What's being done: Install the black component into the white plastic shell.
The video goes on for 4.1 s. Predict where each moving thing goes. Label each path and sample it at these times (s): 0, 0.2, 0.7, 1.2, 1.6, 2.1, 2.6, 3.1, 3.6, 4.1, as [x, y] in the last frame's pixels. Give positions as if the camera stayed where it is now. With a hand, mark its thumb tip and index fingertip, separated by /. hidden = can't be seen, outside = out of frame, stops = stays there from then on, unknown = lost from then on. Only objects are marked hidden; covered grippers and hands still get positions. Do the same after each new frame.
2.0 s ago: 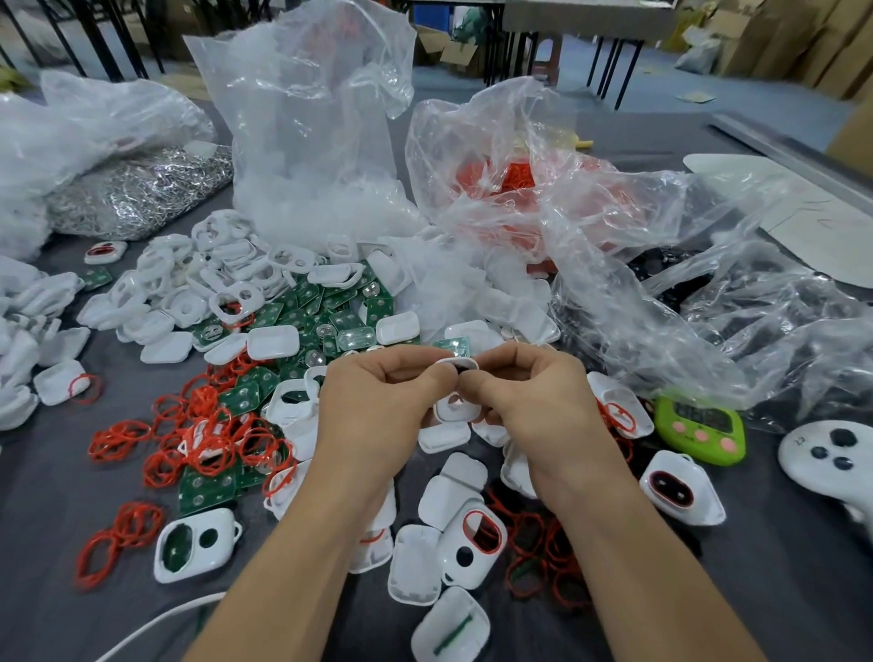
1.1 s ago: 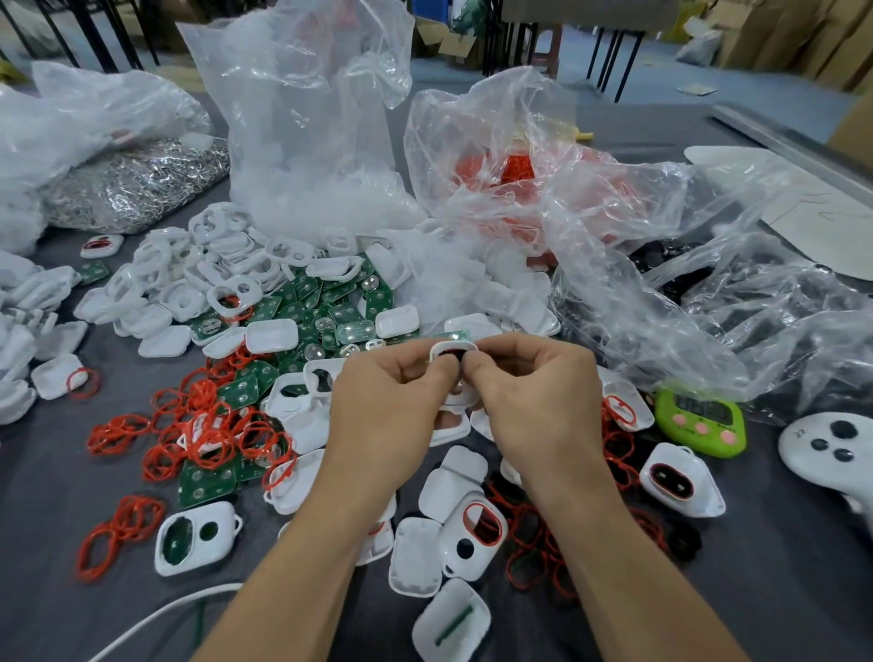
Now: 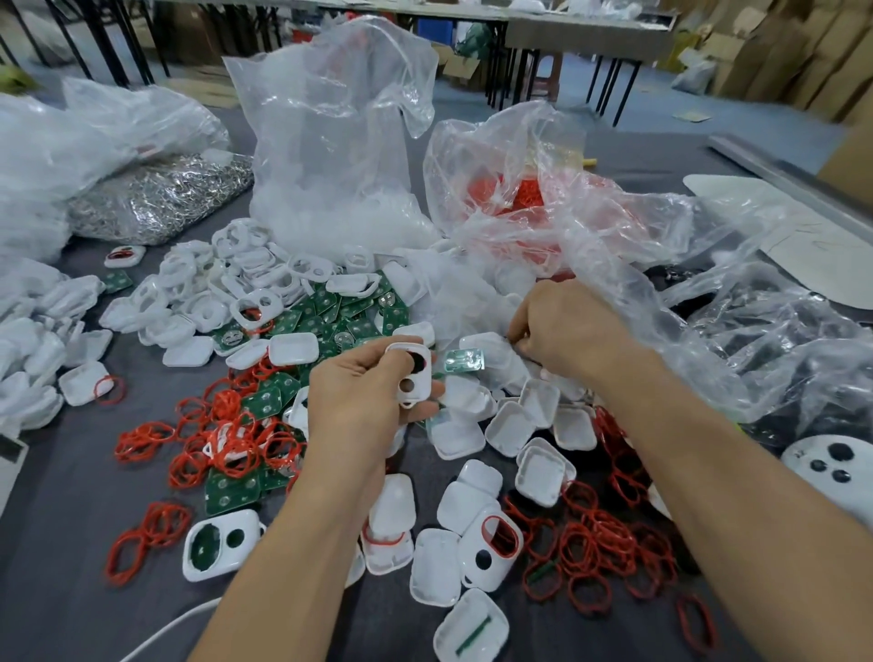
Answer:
white plastic shell: [409, 374] [418, 377] [435, 382] [445, 377] [450, 372] [432, 372] [442, 375] [454, 372] stops
black oval insert: [415, 362] [423, 366] [439, 370] [442, 365] [443, 361] [423, 364] [431, 368] [445, 366] stops
left hand: [408, 356]/[428, 348] [416, 362]/[437, 355] [435, 370]/[451, 361] [410, 344]/[451, 353] [441, 383]/[457, 337] [429, 374]/[434, 332] [440, 352]/[453, 346] [455, 364]/[469, 342] [461, 376]/[467, 340] [459, 380]/[469, 344]
right hand: [521, 341]/[509, 339] [521, 325]/[509, 324] [473, 375]/[469, 357] [484, 367]/[485, 362] [486, 370]/[495, 373] [495, 371]/[493, 370] [475, 375]/[472, 382] [468, 365]/[470, 378] [465, 362]/[488, 365] [463, 361]/[466, 368]

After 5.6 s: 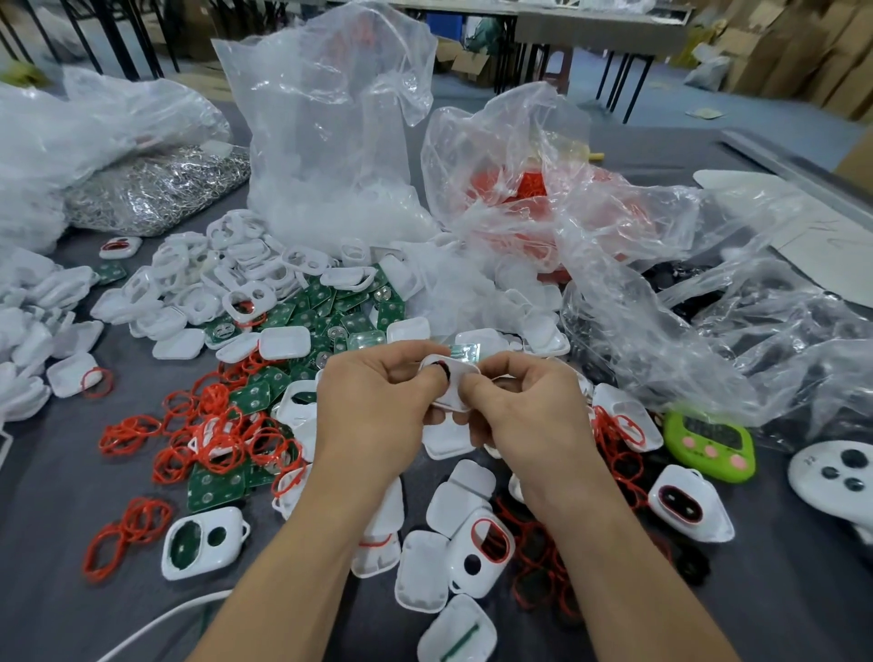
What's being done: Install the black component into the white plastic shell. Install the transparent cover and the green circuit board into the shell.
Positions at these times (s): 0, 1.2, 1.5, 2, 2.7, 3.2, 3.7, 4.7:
white plastic shell: [449, 382] [459, 353] [459, 353] [377, 312] [337, 304] [351, 306] [363, 314] [358, 311]
black oval insert: [442, 373] [455, 351] [451, 342] [374, 304] [333, 297] [347, 299] [360, 307] [355, 304]
green circuit board: [465, 352] [465, 352] [465, 352] [465, 352] [442, 341] [435, 394] [410, 464] hidden
left hand: [436, 369]/[451, 356] [471, 375]/[472, 328] [465, 358]/[469, 323] [357, 306]/[405, 300] [317, 298]/[362, 292] [332, 300]/[372, 298] [345, 306]/[381, 304] [343, 304]/[377, 303]
right hand: [458, 377]/[460, 390] [459, 357]/[473, 383] [478, 343]/[475, 376] [512, 362]/[488, 336] [473, 328]/[449, 331] [451, 392]/[420, 353] [437, 446]/[427, 439] [461, 490]/[421, 479]

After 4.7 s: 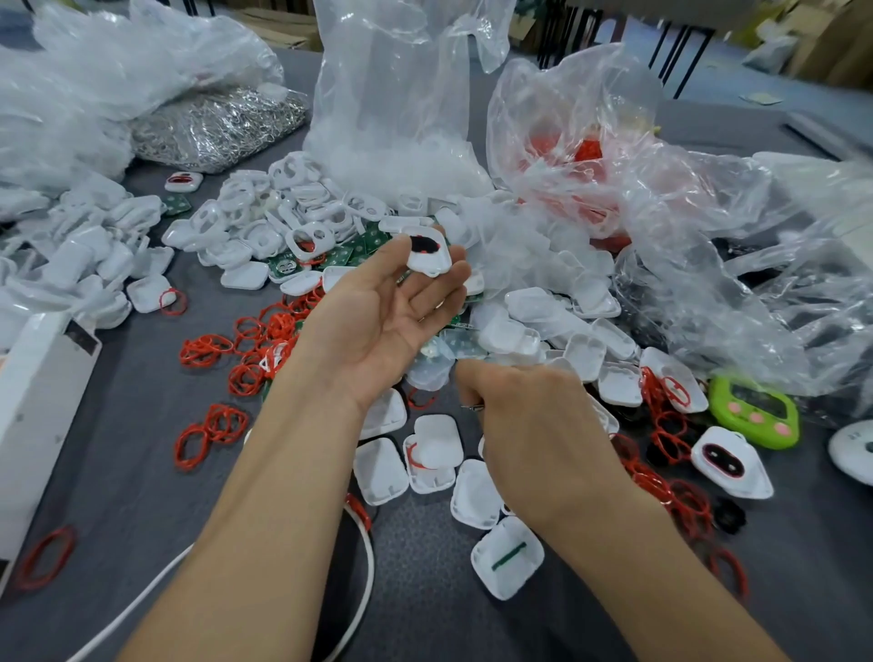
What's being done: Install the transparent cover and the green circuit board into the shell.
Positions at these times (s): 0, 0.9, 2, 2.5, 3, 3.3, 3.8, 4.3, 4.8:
white plastic shell: [426, 251] [406, 245] [483, 300] [494, 312] [496, 316] [501, 318] [488, 314] [493, 321] [492, 324]
black oval insert: [424, 244] [405, 239] [482, 298] [489, 310] [489, 312] [493, 313] [478, 305] [482, 314] [485, 313]
transparent cover: hidden [461, 342] [513, 305] [504, 314] [496, 318] [499, 320] [488, 316] [491, 322] [491, 324]
left hand: [413, 242]/[444, 245] [390, 238]/[424, 240] [499, 329]/[496, 278] [510, 354]/[502, 290] [507, 356]/[500, 289] [514, 357]/[503, 293] [479, 329]/[487, 290] [490, 329]/[498, 304] [488, 326]/[505, 308]
right hand: [511, 427]/[479, 411] [505, 330]/[482, 294] [532, 296]/[541, 301] [519, 300]/[536, 292] [506, 309]/[522, 309] [502, 304]/[538, 313] [528, 293]/[526, 310] [512, 314]/[519, 315] [498, 298]/[519, 320]

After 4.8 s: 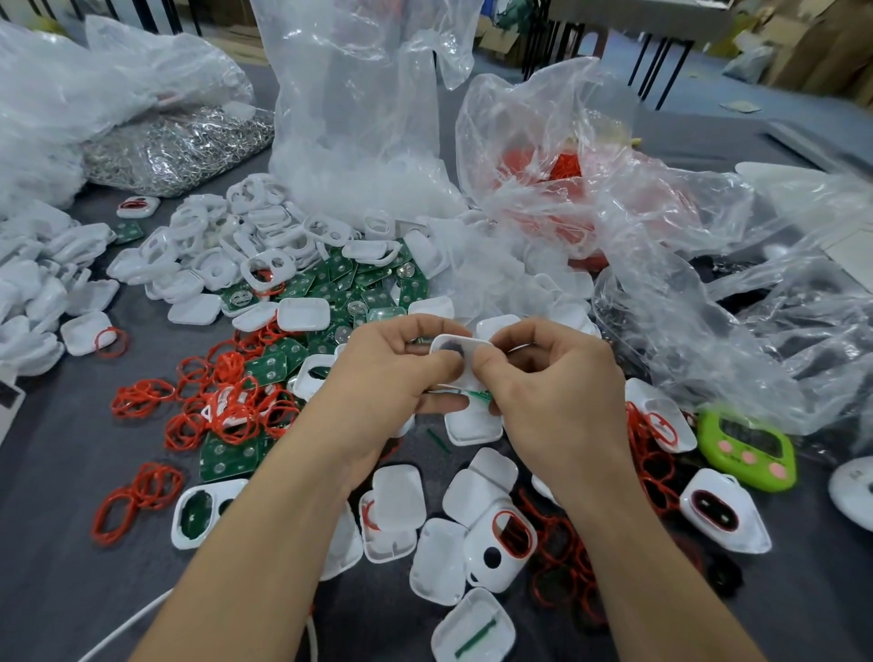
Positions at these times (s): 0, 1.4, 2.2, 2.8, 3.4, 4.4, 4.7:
white plastic shell: [460, 363] [463, 355] [433, 335] [433, 348] [454, 364] stops
black oval insert: [452, 351] [449, 352] [419, 334] [421, 346] hidden hidden hidden
transparent cover: [461, 360] [463, 355] [433, 335] [433, 349] hidden hidden hidden
green circuit board: [479, 396] [479, 396] [479, 377] [489, 372] [456, 359] [447, 366] [448, 364]
left hand: [456, 364]/[474, 345] [458, 389]/[465, 326] [430, 372]/[435, 309] [425, 390]/[440, 321] [439, 407]/[469, 337] stops
right hand: [465, 335]/[489, 358] [510, 324]/[508, 348] [503, 372]/[480, 355] [501, 368]/[494, 363] [472, 342]/[464, 344] [462, 356]/[458, 345] [462, 356]/[453, 336]

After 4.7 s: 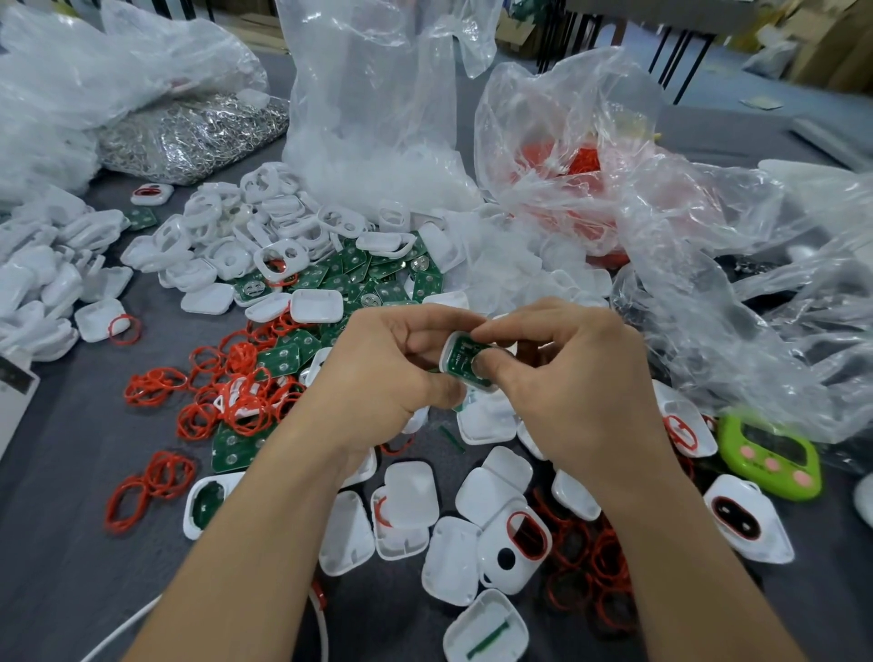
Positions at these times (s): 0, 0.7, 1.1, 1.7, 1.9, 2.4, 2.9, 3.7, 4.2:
white plastic shell: [468, 360] [473, 350] [486, 356] [473, 353] [472, 352] [471, 351] [467, 346] [461, 352] [460, 356]
green circuit board: [468, 360] [472, 349] [486, 355] [475, 353] [474, 352] [472, 350] [466, 346] [460, 350] [459, 354]
left hand: [453, 404]/[485, 335] [462, 393]/[484, 321] [472, 351]/[492, 324] [463, 365]/[482, 321] [463, 356]/[479, 323] [462, 346]/[480, 322] [457, 344]/[469, 323] [468, 350]/[478, 332] [472, 350]/[482, 328]
right hand: [478, 352]/[470, 332] [485, 341]/[489, 330] [496, 340]/[495, 332] [487, 337]/[486, 333] [493, 338]/[488, 337] [491, 346]/[486, 338] [497, 346]/[481, 334] [489, 353]/[479, 338] [483, 353]/[473, 341]

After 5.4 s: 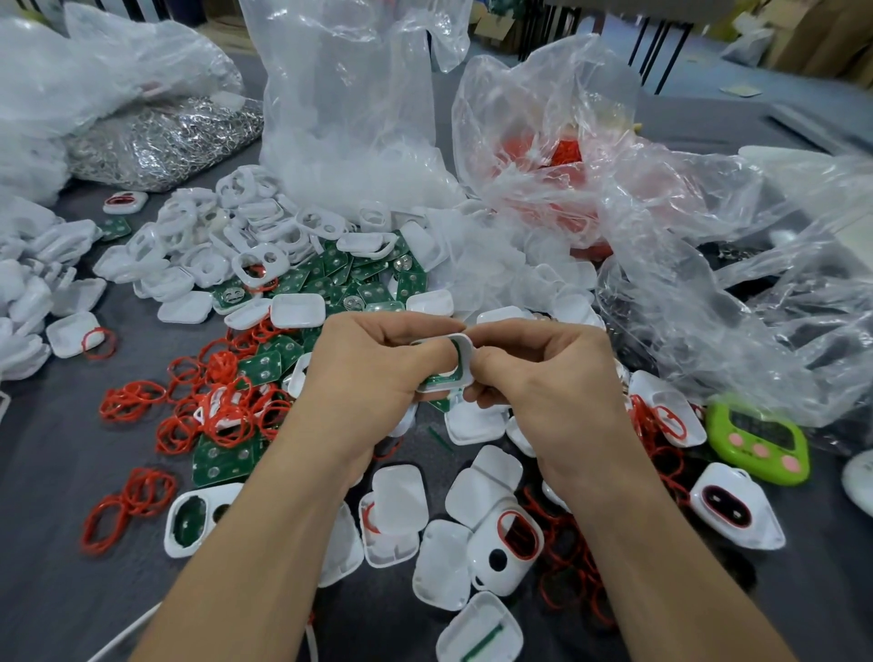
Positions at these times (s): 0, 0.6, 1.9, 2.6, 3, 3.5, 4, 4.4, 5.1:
white plastic shell: [446, 362] [470, 340] [466, 350] [459, 343] [457, 346] [455, 344] [462, 340] [468, 343] [467, 348]
green circuit board: [442, 360] [457, 341] [448, 349] [454, 343] [454, 344] [456, 344] [459, 340] [465, 343] [464, 348]
left hand: [457, 349]/[464, 337] [463, 346]/[467, 310] [469, 346]/[483, 310] [468, 347]/[460, 304] [462, 348]/[458, 318] [445, 341]/[458, 323] [451, 367]/[456, 312] [441, 374]/[460, 318] [435, 387]/[465, 330]
right hand: [468, 353]/[455, 337] [490, 331]/[482, 325] [479, 340]/[470, 330] [493, 344]/[478, 333] [489, 346]/[474, 335] [484, 343]/[471, 335] [495, 342]/[477, 331] [471, 336]/[481, 333] [469, 331]/[482, 344]

